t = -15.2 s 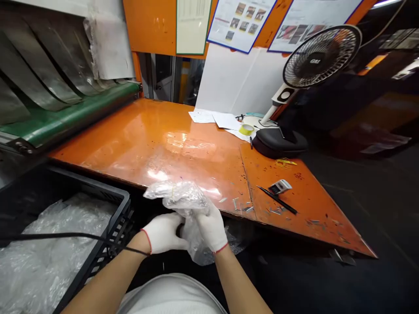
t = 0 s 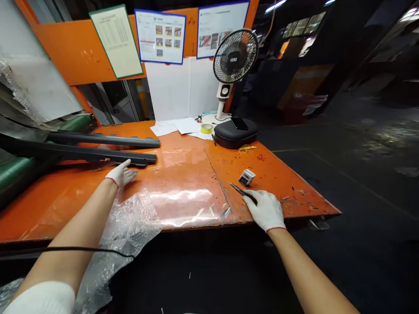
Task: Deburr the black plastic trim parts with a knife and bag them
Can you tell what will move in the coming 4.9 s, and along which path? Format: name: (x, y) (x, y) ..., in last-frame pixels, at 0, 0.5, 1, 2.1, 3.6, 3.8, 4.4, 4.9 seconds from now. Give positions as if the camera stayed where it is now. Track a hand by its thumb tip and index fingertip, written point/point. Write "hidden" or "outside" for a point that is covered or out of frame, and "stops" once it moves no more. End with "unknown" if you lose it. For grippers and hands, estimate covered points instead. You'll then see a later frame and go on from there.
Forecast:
slim utility knife: (245, 194) (250, 191) (211, 227) (231, 246) hidden (330, 249) (212, 233) (209, 232)
long black plastic trim part: (56, 151) (76, 166) (103, 185) (126, 193) (186, 197) (181, 195) (162, 190) (162, 190)
right hand: (244, 195)/(244, 191) (254, 194)/(250, 192) (211, 228)/(204, 227) (230, 245)/(215, 233) unknown

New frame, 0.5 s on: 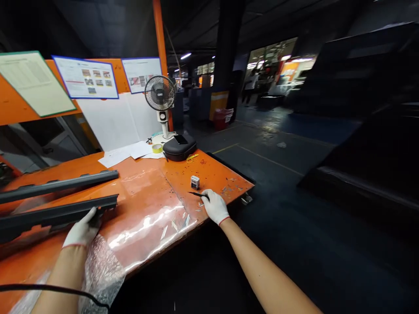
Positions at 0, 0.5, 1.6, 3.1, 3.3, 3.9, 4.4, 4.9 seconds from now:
slim utility knife: (201, 195) (172, 245) (187, 255) hidden (251, 220) (178, 250) (174, 252) (172, 252)
long black plastic trim part: outside (24, 257) (59, 253) (151, 224) (141, 225) (122, 227) stops
right hand: (204, 197)/(201, 197) (171, 246)/(166, 249) (185, 254)/(174, 249) unknown

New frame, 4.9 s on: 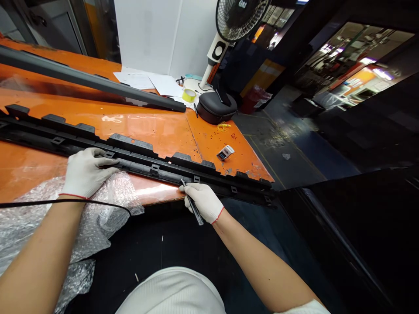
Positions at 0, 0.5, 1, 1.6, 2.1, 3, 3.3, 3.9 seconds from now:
slim utility knife: (192, 203) (181, 196) (207, 190) (202, 218) (202, 217) (203, 212) (196, 193) (189, 187)
long black plastic trim part: (137, 160) (138, 162) (161, 173) (164, 173) (165, 173) (165, 174) stops
left hand: (118, 164)/(116, 161) (118, 164)/(115, 162) (108, 154)/(85, 131) (117, 159)/(96, 136) stops
right hand: (183, 188)/(180, 193) (174, 189)/(172, 191) (201, 194)/(202, 193) (195, 199)/(189, 202) (191, 197)/(187, 202) (190, 199)/(187, 205) (187, 195)/(187, 193) (186, 189)/(184, 186)

